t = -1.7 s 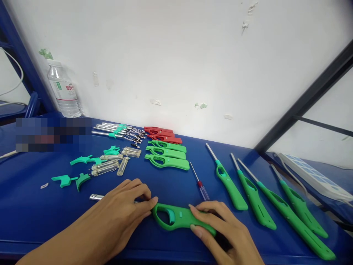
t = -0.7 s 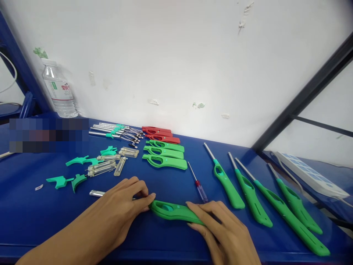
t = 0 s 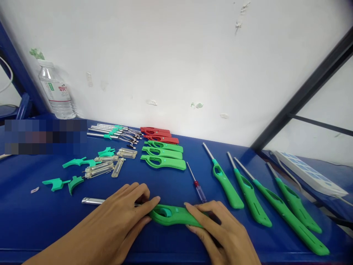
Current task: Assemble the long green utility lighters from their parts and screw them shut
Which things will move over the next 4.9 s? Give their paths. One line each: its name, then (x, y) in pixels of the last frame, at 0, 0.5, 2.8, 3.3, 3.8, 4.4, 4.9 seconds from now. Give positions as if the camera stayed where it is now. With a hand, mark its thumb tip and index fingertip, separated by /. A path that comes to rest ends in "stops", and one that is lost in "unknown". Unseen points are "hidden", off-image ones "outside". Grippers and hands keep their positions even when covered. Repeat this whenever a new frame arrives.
long green utility lighter: (167, 215) (169, 215) (175, 230) (172, 226) (171, 220) (174, 221) (174, 219)
left hand: (142, 207)/(163, 200) (133, 206)/(160, 202) (166, 216)/(176, 202) (160, 209)/(172, 214) (146, 197)/(156, 200) (153, 206)/(158, 198) (152, 200)/(161, 202)
right hand: (195, 223)/(183, 205) (192, 226)/(182, 207) (176, 260)/(178, 223) (181, 241)/(175, 219) (183, 234)/(178, 217) (186, 231)/(180, 217) (185, 232)/(183, 217)

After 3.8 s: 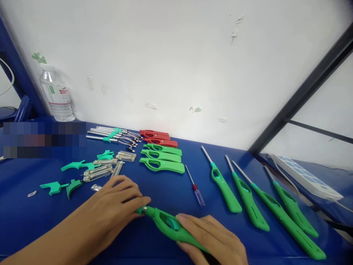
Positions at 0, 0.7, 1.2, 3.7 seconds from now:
long green utility lighter: (170, 225) (173, 225) (174, 223) (157, 224)
left hand: (145, 200)/(154, 203) (152, 210)/(157, 201) (151, 203)/(160, 206) (106, 173)/(112, 179)
right hand: (181, 238)/(177, 221) (184, 235)/(179, 221) (183, 236)/(181, 221) (202, 210)/(197, 197)

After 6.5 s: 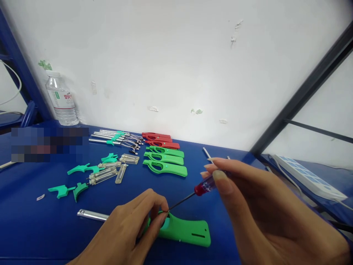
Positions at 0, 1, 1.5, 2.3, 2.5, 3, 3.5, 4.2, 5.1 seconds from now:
small screwdriver with red and purple handle: (199, 191) (199, 187) (198, 190) (192, 193) (191, 193) (191, 192) (194, 191) (202, 197) (242, 211)
tiny screw: (167, 212) (166, 212) (167, 214) (166, 212) (166, 212) (167, 213) (167, 212) (171, 220) hidden
left hand: (161, 210)/(164, 217) (160, 210)/(163, 219) (162, 213)/(165, 223) (162, 210)/(164, 219) (161, 211)/(165, 219) (162, 212)/(165, 220) (161, 211)/(163, 221) (165, 217)/(164, 229) (201, 218)/(206, 230)
right hand: (216, 170)/(210, 162) (215, 170)/(207, 163) (214, 170)/(207, 162) (207, 175)/(202, 173) (208, 173)/(201, 171) (207, 173)/(200, 171) (213, 172)/(201, 169) (207, 177)/(209, 176) (237, 196)/(238, 202)

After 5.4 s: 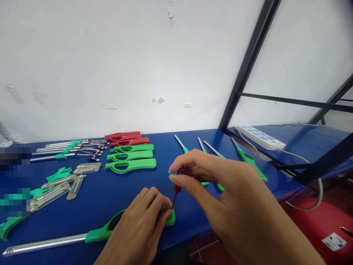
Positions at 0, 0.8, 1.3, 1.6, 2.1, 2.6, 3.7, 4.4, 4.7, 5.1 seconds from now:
long green utility lighter: (118, 223) (118, 223) (114, 225) (81, 241) (63, 251) stops
small screwdriver with red and purple handle: (178, 188) (175, 188) (167, 189) (155, 190) (140, 196) (123, 203) (109, 206) (108, 211) (113, 208) (112, 205)
left hand: (164, 206)/(170, 217) (165, 213)/(172, 207) (162, 218)/(168, 208) (145, 225)/(147, 208) (132, 225)/(136, 212) (133, 225)/(137, 213) (130, 226)/(138, 218) (131, 225)/(138, 216) stops
right hand: (177, 175)/(172, 183) (173, 177)/(166, 182) (158, 179)/(158, 179) (136, 183)/(163, 195) (94, 196)/(116, 219) (114, 187)/(137, 194) (106, 177)/(103, 208) (98, 195)/(98, 214) (92, 205)/(110, 198) (104, 182)/(111, 200)

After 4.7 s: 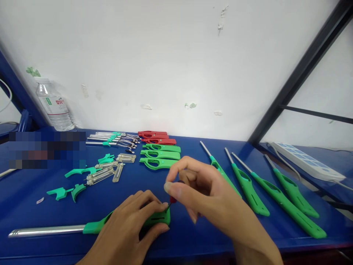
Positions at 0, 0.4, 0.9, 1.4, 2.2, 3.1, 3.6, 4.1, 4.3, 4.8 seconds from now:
small screwdriver with red and purple handle: (173, 199) (175, 196) (171, 199) (171, 199) (172, 197) (169, 198) (170, 197) (172, 191) (180, 179) (166, 187)
right hand: (159, 191)/(167, 189) (170, 174)/(169, 191) (169, 175)/(156, 198) (158, 190)/(161, 189) (161, 185)/(161, 192) (164, 181)/(159, 198) (156, 186)/(167, 193) (167, 169)/(174, 182) (183, 154)/(185, 170) (177, 187)/(171, 182)

